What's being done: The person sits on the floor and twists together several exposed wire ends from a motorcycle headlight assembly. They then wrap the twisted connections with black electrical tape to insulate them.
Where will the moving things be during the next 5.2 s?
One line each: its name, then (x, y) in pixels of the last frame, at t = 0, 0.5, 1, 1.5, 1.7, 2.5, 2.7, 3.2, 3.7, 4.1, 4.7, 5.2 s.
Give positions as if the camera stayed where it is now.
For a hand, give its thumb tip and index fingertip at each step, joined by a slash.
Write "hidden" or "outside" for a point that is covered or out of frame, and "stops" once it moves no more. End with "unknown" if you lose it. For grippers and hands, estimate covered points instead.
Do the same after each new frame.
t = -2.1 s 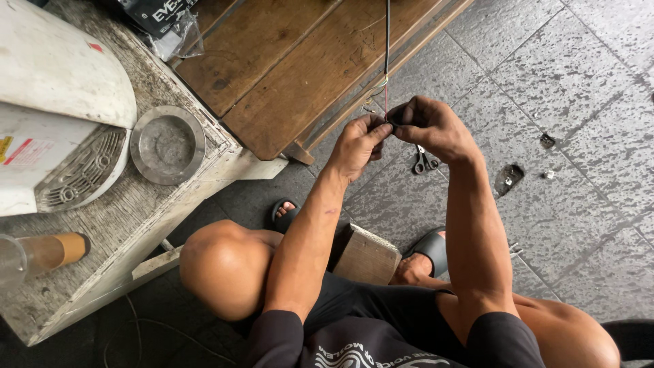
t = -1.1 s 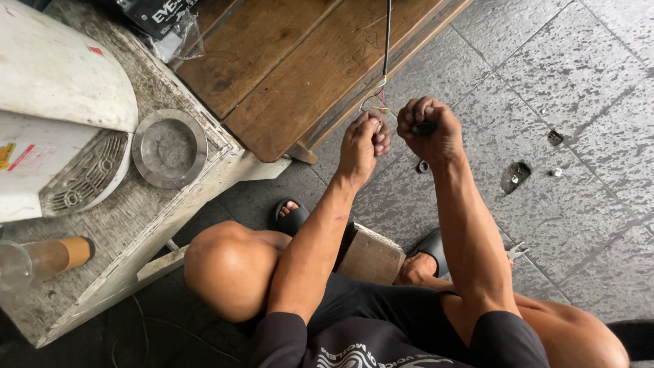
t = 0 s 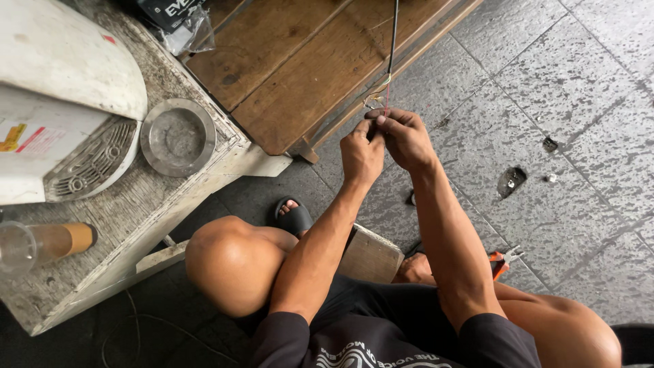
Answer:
black cable with exposed coloured wires: (387, 83) (388, 85) (390, 84) (389, 84) (390, 83) (394, 81) (391, 82) (388, 82) (391, 84) (396, 52) (393, 81) (384, 81)
left hand: (383, 126)/(380, 122) (385, 132)/(380, 135) (387, 135)/(387, 139) (387, 135)/(386, 140) (383, 135)/(383, 140) (393, 121)/(392, 122) (391, 119)/(388, 118) (386, 121)/(386, 125) (391, 127)/(389, 126) (394, 127)/(388, 124) (390, 123)/(387, 130) (385, 129)/(384, 128)
right hand: (376, 113)/(365, 110) (386, 116)/(376, 118) (389, 109)/(385, 87) (372, 117)/(370, 105) (377, 115)/(376, 109) (396, 129)/(381, 133) (393, 137)/(381, 135) (404, 124)/(402, 115) (401, 95)/(378, 74) (390, 94)/(380, 79) (414, 97)/(412, 92) (399, 81)/(390, 95)

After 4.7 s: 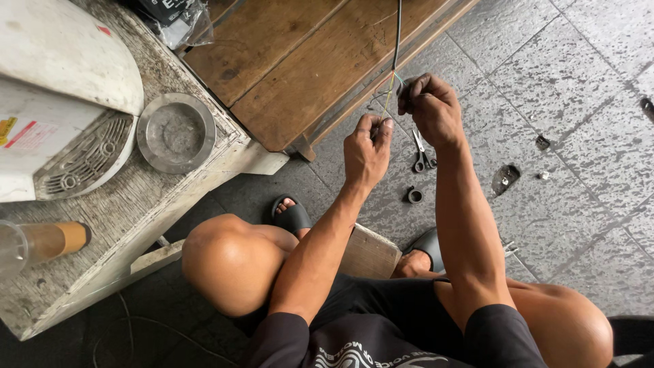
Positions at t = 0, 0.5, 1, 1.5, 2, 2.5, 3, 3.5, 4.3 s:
black cable with exposed coloured wires: (393, 78) (384, 78) (388, 78) (373, 95) (376, 82) (376, 79) stops
roll of black electrical tape: (414, 195) (414, 195) (414, 195) (414, 195) (422, 164) (397, 134) (374, 129) (372, 129) (358, 113)
left hand: (390, 121)/(386, 127) (385, 126)/(383, 125) (378, 122)/(384, 130) (366, 123)/(374, 130) (364, 129)/(370, 129) (361, 127)/(365, 124) (363, 133)/(353, 128) (365, 135)/(360, 124) (362, 127)/(363, 128)
right hand: (415, 95)/(412, 89) (400, 78)/(390, 92) (395, 93)/(390, 94) (407, 183)/(408, 180) (409, 158)/(415, 157) (412, 143)/(403, 138) (388, 144)/(371, 124) (385, 143)/(370, 121) (367, 126)/(363, 116)

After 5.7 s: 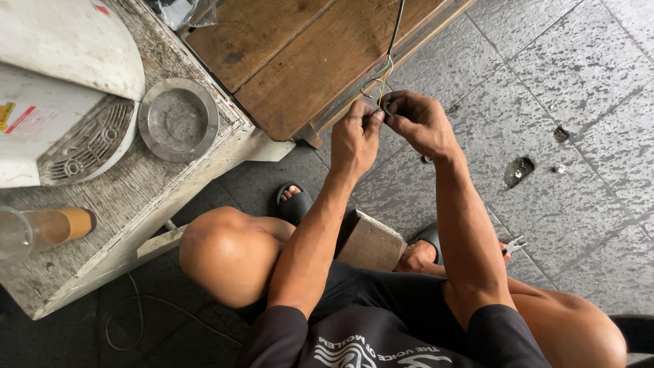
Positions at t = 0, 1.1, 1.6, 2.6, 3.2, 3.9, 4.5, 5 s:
black cable with exposed coloured wires: (388, 62) (393, 66) (392, 66) (401, 68) (397, 71) (397, 80) stops
roll of black electrical tape: (392, 107) (394, 110) (395, 112) (375, 107) (389, 122) (386, 111) (372, 113) (362, 113)
left hand: (383, 112)/(374, 114) (377, 114)/(376, 105) (389, 105)/(385, 111) (384, 115)/(384, 121) (376, 112)/(381, 108) (374, 122)/(369, 100) (372, 109)/(373, 112) (368, 120)/(349, 104)
right hand: (391, 118)/(384, 105) (400, 109)/(391, 118) (399, 109)/(394, 110) (390, 105)/(394, 103) (390, 120)/(388, 123) (390, 121)/(386, 110) (390, 114)/(394, 110) (384, 110)/(386, 106)

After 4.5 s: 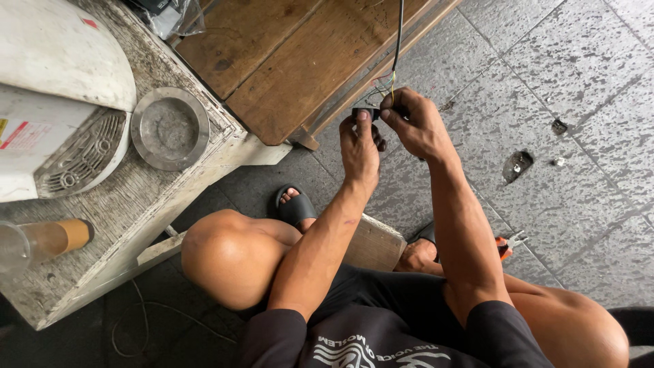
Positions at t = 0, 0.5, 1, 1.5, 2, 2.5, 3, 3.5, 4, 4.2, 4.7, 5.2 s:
black cable with exposed coloured wires: (392, 77) (393, 78) (394, 78) (388, 78) (381, 77) (387, 79) (382, 79) (381, 80) (382, 79) (389, 80) (390, 78) (371, 85)
roll of black electrical tape: (365, 113) (354, 113) (378, 133) (380, 120) (373, 116) (381, 120) (392, 123) (388, 115) (366, 110) (375, 110) (400, 113) (398, 116)
left hand: (364, 109)/(366, 112) (360, 121)/(342, 105) (370, 121)/(370, 117) (372, 123)/(370, 122) (375, 127)/(375, 129) (377, 129)/(378, 124) (382, 129)/(380, 125) (377, 124)/(373, 131) (377, 123)/(385, 135) (377, 124)/(381, 126) (381, 120)/(382, 117) (373, 121)/(369, 127)
right hand: (383, 114)/(387, 109) (377, 110)/(378, 106) (376, 110)/(381, 106) (383, 114)/(384, 103) (380, 128)/(379, 117) (376, 136)/(377, 123) (390, 134)/(390, 126) (387, 127)/(385, 119) (381, 115)/(385, 106) (382, 134)/(381, 117) (397, 128)/(405, 119) (385, 129)/(378, 105)

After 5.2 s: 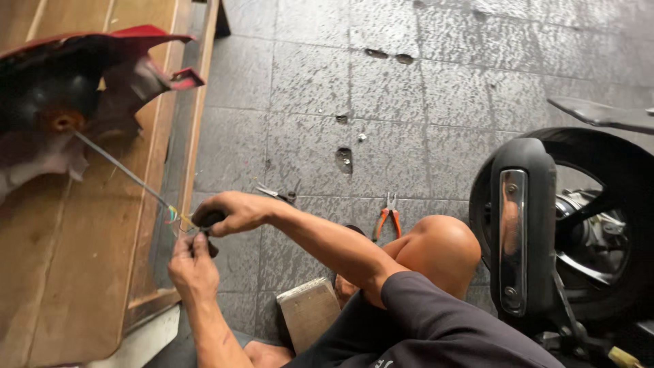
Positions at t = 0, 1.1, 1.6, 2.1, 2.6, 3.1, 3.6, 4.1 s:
black cable with exposed coloured wires: (174, 213) (177, 202) (173, 199) (184, 191) (182, 193) (178, 197) (171, 200) (167, 201)
roll of black electrical tape: (209, 218) (222, 203) (208, 221) (219, 216) (228, 216) (226, 209) (224, 203) (210, 225)
left hand: (201, 233)/(205, 239) (203, 226)/(204, 230) (205, 231)/(202, 227) (188, 215)/(193, 208) (196, 232)/(207, 230) (204, 230)/(210, 230) (198, 234)/(207, 230) (201, 243)/(196, 238)
right hand: (207, 236)/(187, 224) (207, 192)/(201, 199) (191, 219)/(194, 222) (205, 206)/(207, 217) (217, 211)/(213, 217) (207, 205)/(207, 209) (212, 193)/(207, 194) (219, 224)/(207, 210)

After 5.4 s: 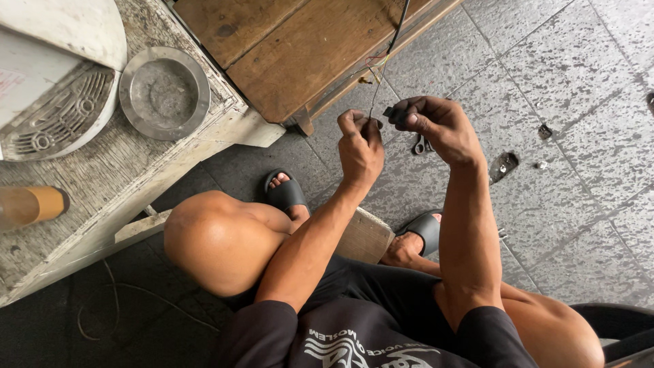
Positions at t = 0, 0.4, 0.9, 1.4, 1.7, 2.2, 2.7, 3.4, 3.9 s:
roll of black electrical tape: (401, 116) (391, 114) (392, 113) (395, 113) (380, 100) (384, 111) (393, 112) (397, 108) (387, 100)
left hand: (373, 121)/(361, 113) (378, 124)/(373, 112) (378, 120)/(378, 112) (380, 111)/(376, 112) (381, 113)/(382, 117) (380, 112)/(378, 118) (375, 115)/(378, 111) (387, 109)/(385, 115) (382, 111)/(377, 118)
right hand: (410, 118)/(402, 115) (394, 116)/(390, 114) (389, 118)/(387, 105) (387, 125)/(389, 117) (383, 112)/(385, 101) (383, 122)/(384, 110) (390, 122)/(395, 120) (395, 121)/(391, 107) (389, 114)/(388, 105)

